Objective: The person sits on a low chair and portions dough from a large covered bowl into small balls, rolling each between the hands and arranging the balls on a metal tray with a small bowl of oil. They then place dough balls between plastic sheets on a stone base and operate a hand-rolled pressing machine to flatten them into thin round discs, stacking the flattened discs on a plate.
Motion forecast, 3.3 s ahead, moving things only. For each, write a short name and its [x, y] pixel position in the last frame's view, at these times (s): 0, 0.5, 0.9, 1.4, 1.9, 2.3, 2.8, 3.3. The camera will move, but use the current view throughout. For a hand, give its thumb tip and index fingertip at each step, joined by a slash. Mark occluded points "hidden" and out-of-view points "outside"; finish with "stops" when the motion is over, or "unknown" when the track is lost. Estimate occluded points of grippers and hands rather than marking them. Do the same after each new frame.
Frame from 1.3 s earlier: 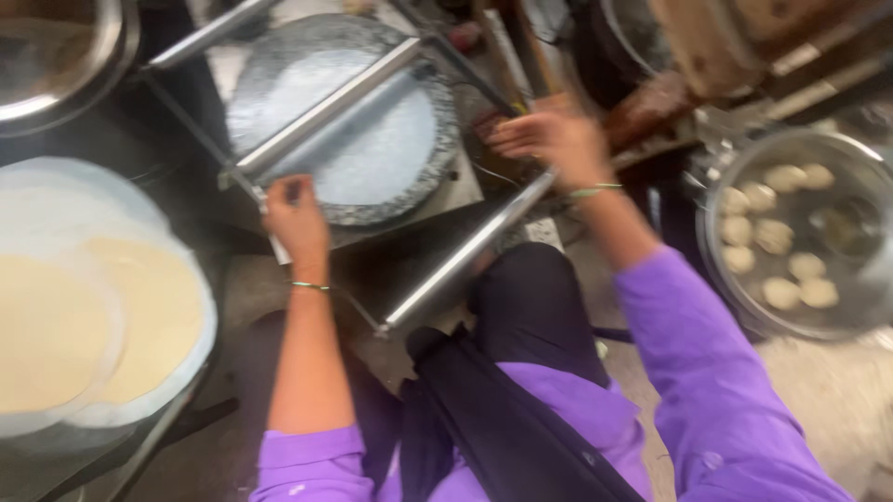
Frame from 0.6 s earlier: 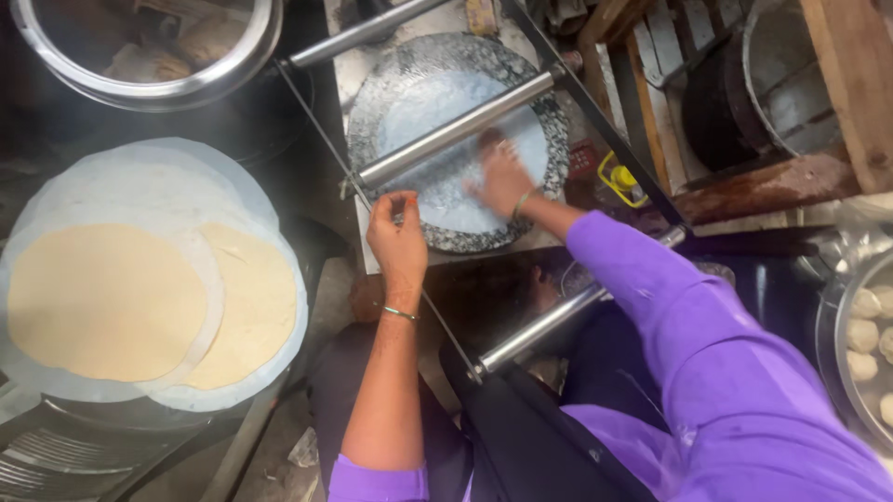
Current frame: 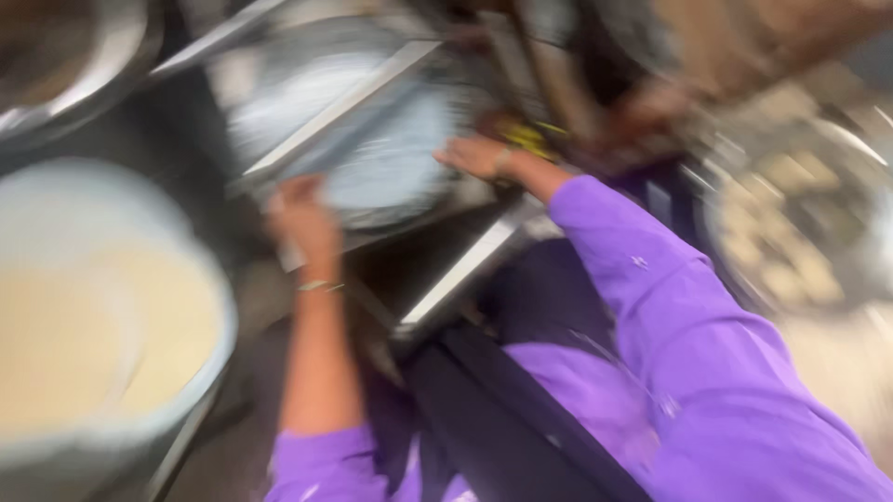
round translucent plastic sheet: hidden outside outside outside outside outside outside [736, 200]
left hand: [307, 187]/[307, 172] [320, 218]/[321, 217] [363, 236]/[371, 234] [382, 249]/[389, 247] [383, 243]/[389, 241] [435, 244]/[440, 244] [878, 386]/outside [660, 226]/[648, 208]
right hand: [437, 162]/[433, 135] outside outside outside outside outside outside [713, 323]/[717, 232]

